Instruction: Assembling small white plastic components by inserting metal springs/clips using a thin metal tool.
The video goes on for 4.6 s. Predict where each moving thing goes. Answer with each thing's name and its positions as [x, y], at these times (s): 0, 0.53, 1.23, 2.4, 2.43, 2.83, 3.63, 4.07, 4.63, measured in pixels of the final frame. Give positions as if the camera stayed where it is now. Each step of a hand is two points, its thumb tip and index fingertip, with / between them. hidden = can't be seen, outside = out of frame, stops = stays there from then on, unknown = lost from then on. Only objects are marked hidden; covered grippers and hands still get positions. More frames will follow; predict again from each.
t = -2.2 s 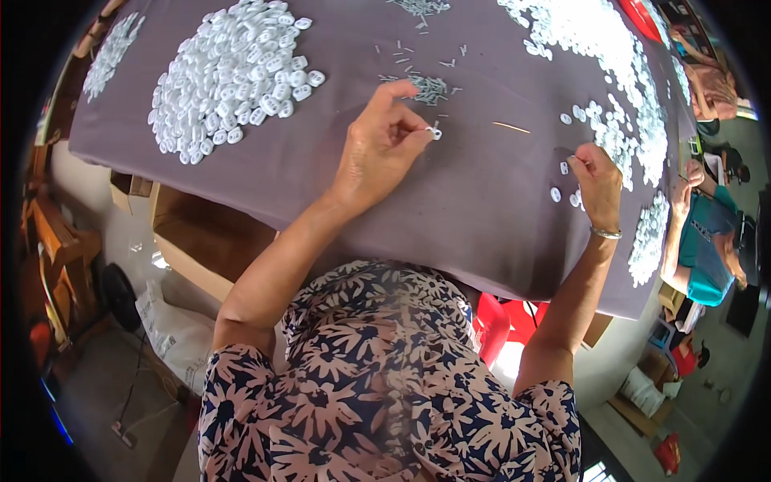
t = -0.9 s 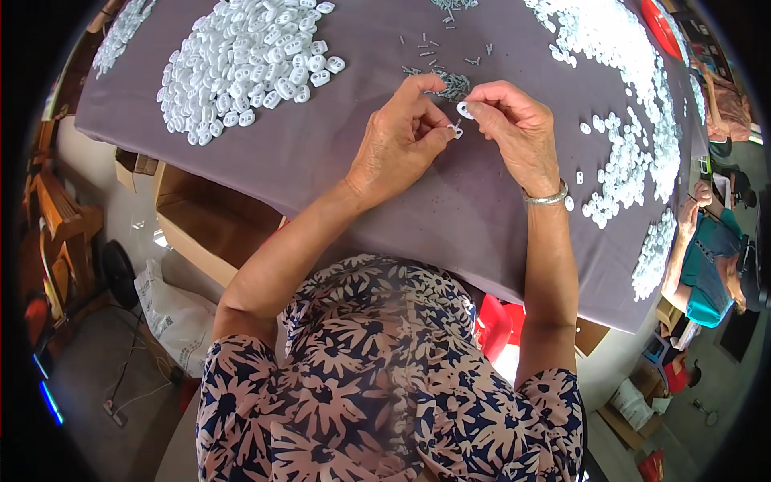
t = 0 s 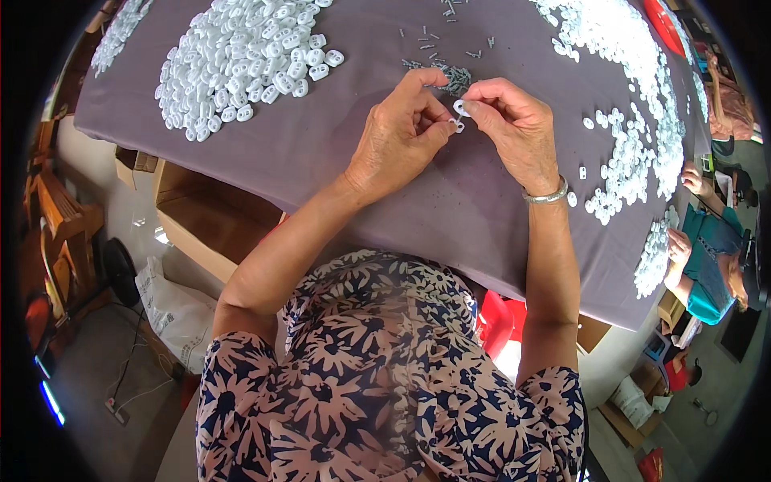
white oval two-hole plastic shell: [461, 107] [459, 110] [459, 116] [455, 141] [455, 142] [450, 157] [308, 93] [333, 59] [333, 59]
small white plastic insert: [583, 172] [583, 172] [583, 172] [583, 172] [583, 172] [583, 172] [583, 172] [583, 172] [561, 147]
left hand: [450, 126]/[442, 87] [449, 127]/[443, 87] [450, 123]/[441, 85] [449, 129]/[455, 98] [449, 130]/[457, 99] [442, 144]/[456, 108] [308, 91]/[309, 75] [329, 75]/[331, 59] [437, 134]/[421, 150]
right hand: [467, 103]/[467, 98] [467, 108]/[465, 102] [454, 132]/[461, 112] [442, 146]/[456, 129] [441, 147]/[457, 131] [433, 157]/[458, 154] [407, 164]/[429, 156] [583, 156]/[587, 154] [561, 150]/[567, 155]

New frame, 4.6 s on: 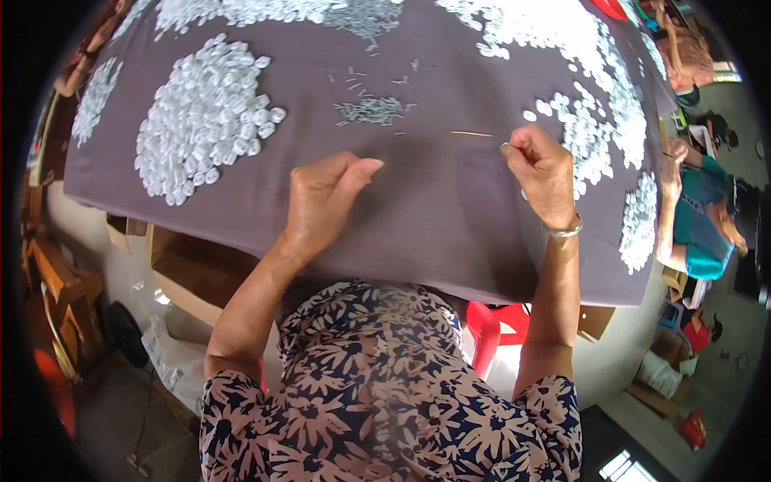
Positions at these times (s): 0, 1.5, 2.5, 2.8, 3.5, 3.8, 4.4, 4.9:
small white plastic insert: [505, 147] [373, 191] [396, 148] [397, 150] [401, 157] [402, 158] [402, 156] [393, 154]
small metal spring: hidden hidden [417, 119] [398, 139] [396, 151] [397, 153] [398, 151] hidden
left hand: [375, 165]/[366, 183] [364, 197]/[364, 166] [390, 153]/[375, 118] [390, 155]/[376, 115] [390, 158]/[374, 104] [390, 160]/[376, 106] [390, 157]/[373, 103] [386, 155]/[375, 119]
right hand: [506, 149]/[512, 153] [376, 198]/[393, 193] [423, 119]/[422, 123] [405, 128]/[404, 122] [400, 139]/[394, 124] [401, 142]/[396, 126] [401, 140]/[396, 124] [397, 137]/[389, 126]

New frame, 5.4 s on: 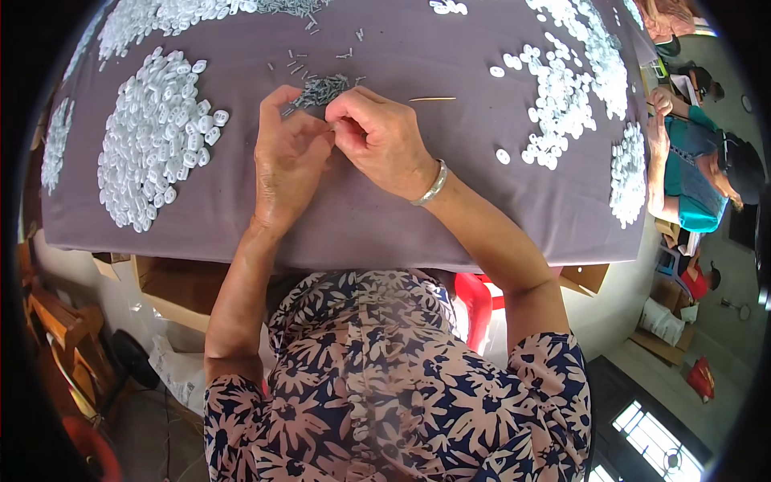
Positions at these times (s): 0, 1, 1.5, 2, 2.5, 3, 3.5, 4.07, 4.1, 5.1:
white oval two-hole plastic shell: [502, 155] hidden hidden [452, 126] [376, 105] [353, 114] [352, 122] [352, 120] [352, 121] [354, 129]
left hand: [329, 132]/[300, 92] [344, 135]/[319, 88] [341, 136]/[320, 94] [344, 135]/[327, 96] [350, 139]/[337, 94] stops
right hand: [341, 120]/[336, 115] [491, 143]/[498, 142] [504, 155]/[512, 155] [460, 125]/[460, 116] [384, 99]/[375, 95] [363, 106]/[352, 106] [363, 113]/[351, 111] [364, 112]/[352, 109] [364, 112]/[352, 109] [363, 129]/[352, 120]

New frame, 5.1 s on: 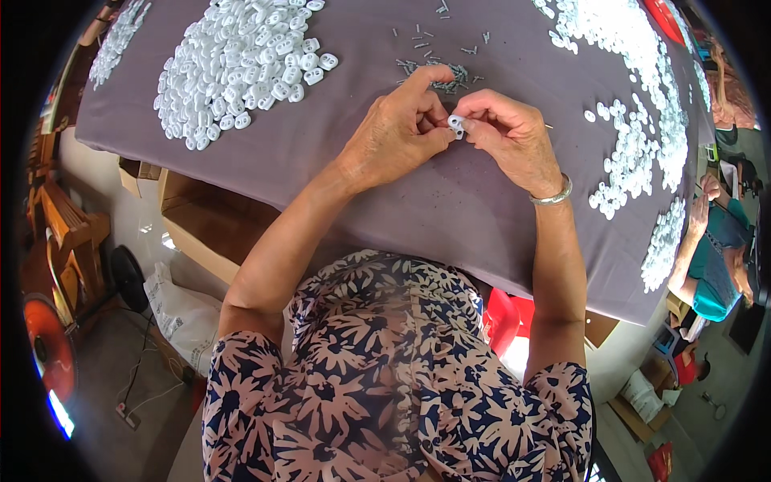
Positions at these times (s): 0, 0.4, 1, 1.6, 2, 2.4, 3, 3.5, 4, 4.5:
white oval two-hole plastic shell: [457, 123] [458, 123] [457, 124] [459, 129] [459, 144] [453, 148] [396, 118] [326, 62] stops
small white plastic insert: hidden hidden hidden hidden hidden hidden hidden [619, 189] [592, 163] [444, 107]
left hand: [448, 134]/[451, 81] [451, 136]/[452, 83] [449, 134]/[453, 86] [451, 128]/[456, 90] [451, 133]/[472, 108] [440, 138]/[467, 113] [385, 109]/[397, 90] [303, 78]/[302, 59] [422, 127]/[423, 103] [439, 113]/[434, 88]
right hand: [465, 125]/[459, 114] [456, 146]/[455, 118] [449, 145]/[454, 118] [446, 144]/[458, 118] [439, 151]/[466, 140] [433, 154]/[459, 148] [427, 142]/[452, 136] [607, 183]/[610, 180] [593, 163]/[595, 164] [456, 99]/[454, 100]

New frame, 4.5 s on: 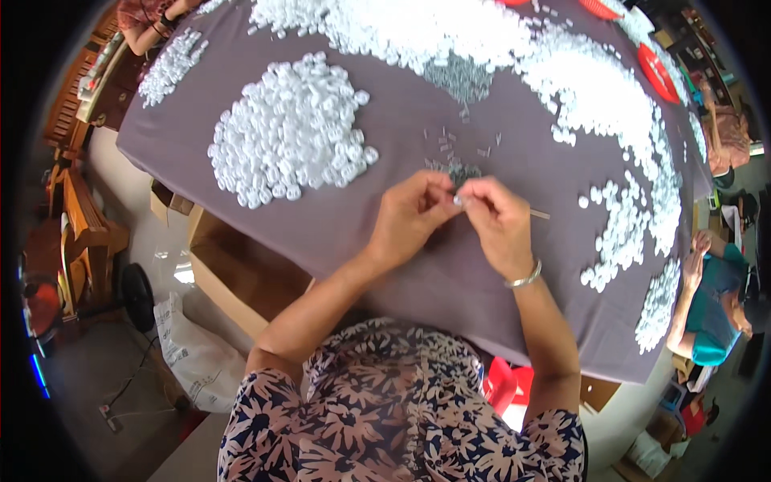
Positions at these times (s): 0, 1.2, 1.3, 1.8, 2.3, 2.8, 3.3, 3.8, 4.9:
small white plastic insert: [458, 201] [454, 194] [451, 192] [448, 188] [444, 185] [441, 182] [428, 173] [468, 175] [477, 189]
left hand: [453, 206]/[450, 184] [447, 192]/[450, 177] [444, 192]/[446, 169] [446, 192]/[445, 170] [445, 185]/[446, 166] [436, 187]/[434, 161] [425, 177]/[422, 153] [463, 178]/[462, 156] [475, 189]/[466, 156]
right hand: [467, 195]/[466, 196] [461, 194]/[464, 197] [456, 190]/[462, 196] [454, 192]/[461, 201] [454, 188]/[460, 197] [478, 179]/[476, 187] [503, 150]/[505, 147] [488, 154]/[493, 155] [482, 178]/[483, 161]

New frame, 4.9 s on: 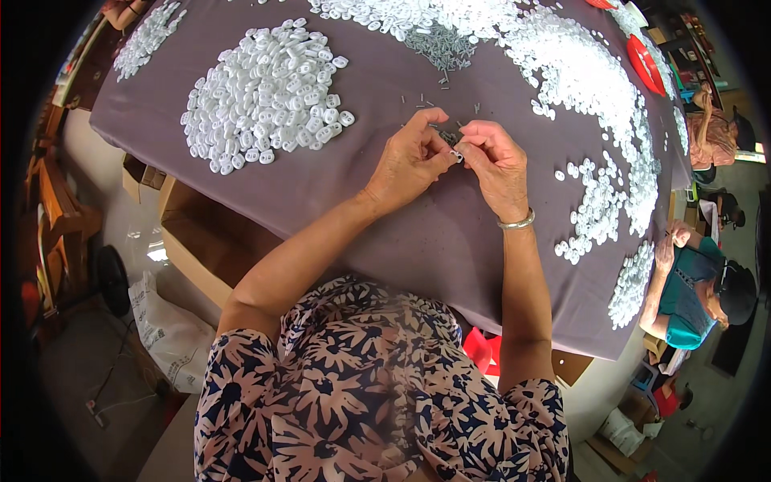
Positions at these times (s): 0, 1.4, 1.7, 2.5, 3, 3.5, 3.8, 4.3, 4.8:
small white plastic insert: [457, 155] [453, 155] [433, 128] [429, 152] [429, 154] [430, 154] [430, 155] [431, 156] [418, 141]
left hand: [454, 155]/[446, 123] [449, 154]/[437, 122] [431, 134]/[418, 103] [424, 152]/[415, 125] [423, 156]/[416, 128] [423, 156]/[417, 129] [424, 156]/[418, 129] [425, 157]/[419, 130] [415, 145]/[404, 120]
right hand: [462, 145]/[463, 128] [483, 136]/[470, 132] [488, 132]/[481, 130] [472, 142]/[473, 139] [479, 140]/[478, 136] [486, 141]/[487, 136] [496, 143]/[495, 131] [483, 149]/[488, 149] [470, 120]/[469, 117]

